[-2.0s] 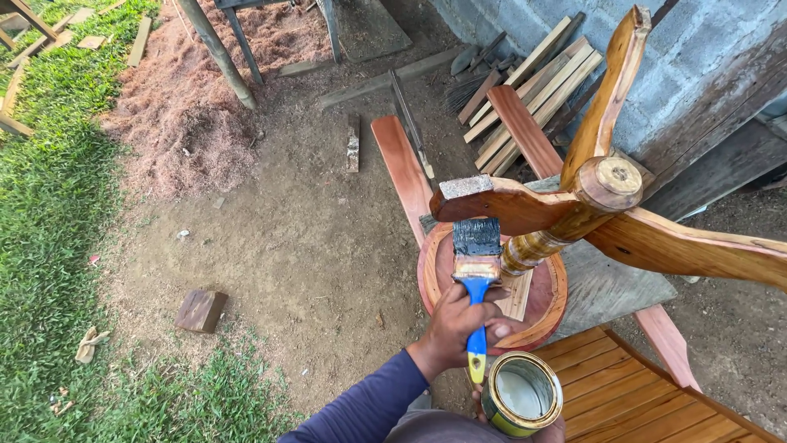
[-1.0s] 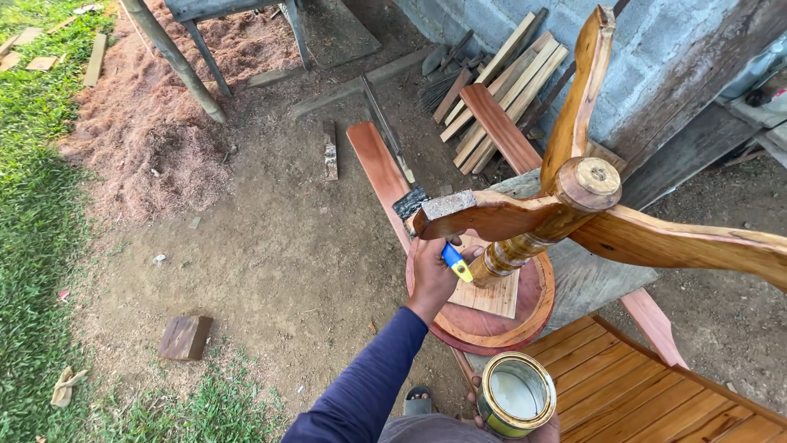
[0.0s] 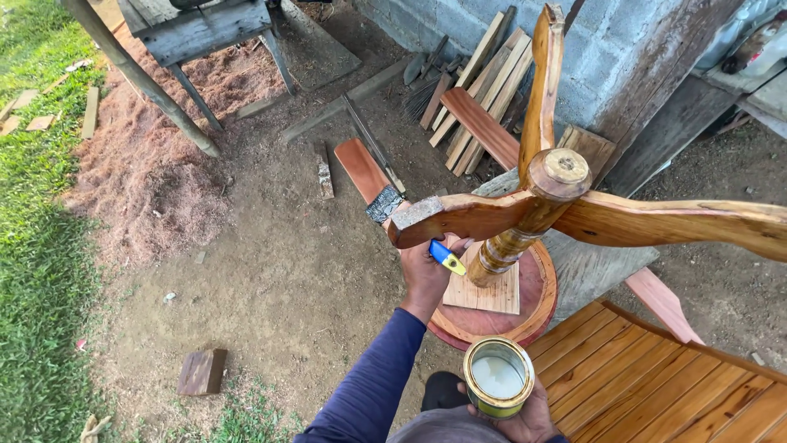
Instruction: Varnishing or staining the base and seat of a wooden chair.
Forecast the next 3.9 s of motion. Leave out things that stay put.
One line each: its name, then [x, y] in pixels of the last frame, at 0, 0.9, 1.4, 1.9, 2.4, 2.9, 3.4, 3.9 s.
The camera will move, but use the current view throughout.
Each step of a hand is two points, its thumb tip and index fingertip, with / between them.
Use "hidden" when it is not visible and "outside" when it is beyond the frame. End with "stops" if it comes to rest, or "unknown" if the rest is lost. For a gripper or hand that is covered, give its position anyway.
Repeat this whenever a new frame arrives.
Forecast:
blue-handled paintbrush: [433, 247] [427, 278] [334, 317] [328, 328] [401, 281] [438, 275] [426, 256] [540, 214]
open varnish can with gold rim: [498, 377] [474, 371] [456, 359] [436, 350] [461, 377] [472, 386] [441, 358] [536, 329]
left hand: [468, 242]/[451, 241] [463, 283]/[451, 272] [328, 323]/[334, 311] [330, 324]/[332, 327] [399, 286]/[409, 278] [440, 270]/[444, 276] [430, 249]/[432, 254] [529, 218]/[543, 210]
right hand: [527, 362]/[484, 354] [504, 357]/[461, 352] [486, 353]/[448, 339] [474, 352]/[438, 340] [504, 393]/[464, 358] [503, 401]/[484, 355] [476, 380]/[463, 337] [574, 353]/[548, 310]

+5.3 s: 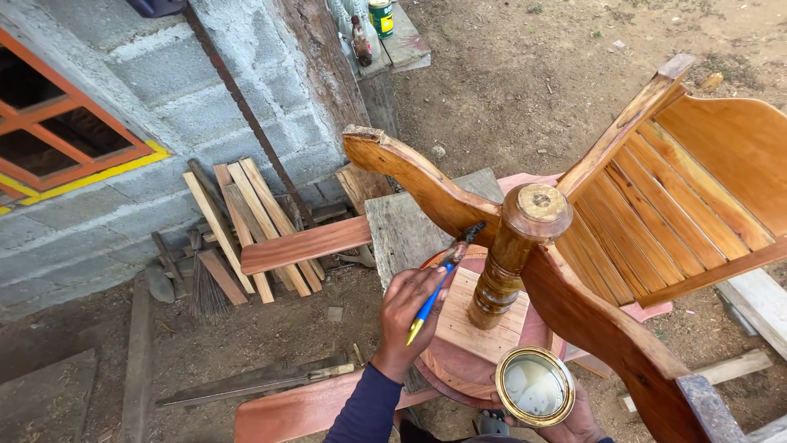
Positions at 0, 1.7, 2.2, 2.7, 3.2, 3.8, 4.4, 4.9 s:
blue-handled paintbrush: [446, 271] [367, 190] [381, 186] [404, 238] [414, 250] [444, 260] [435, 249] [453, 260]
open varnish can with gold rim: [535, 388] hidden hidden [520, 370] stops
left hand: [446, 292]/[444, 269] [379, 212]/[367, 191] [393, 208]/[383, 188] [414, 260]/[404, 239] [417, 270]/[413, 249] [449, 281]/[442, 258] [440, 272]/[437, 249] [460, 282]/[452, 258]

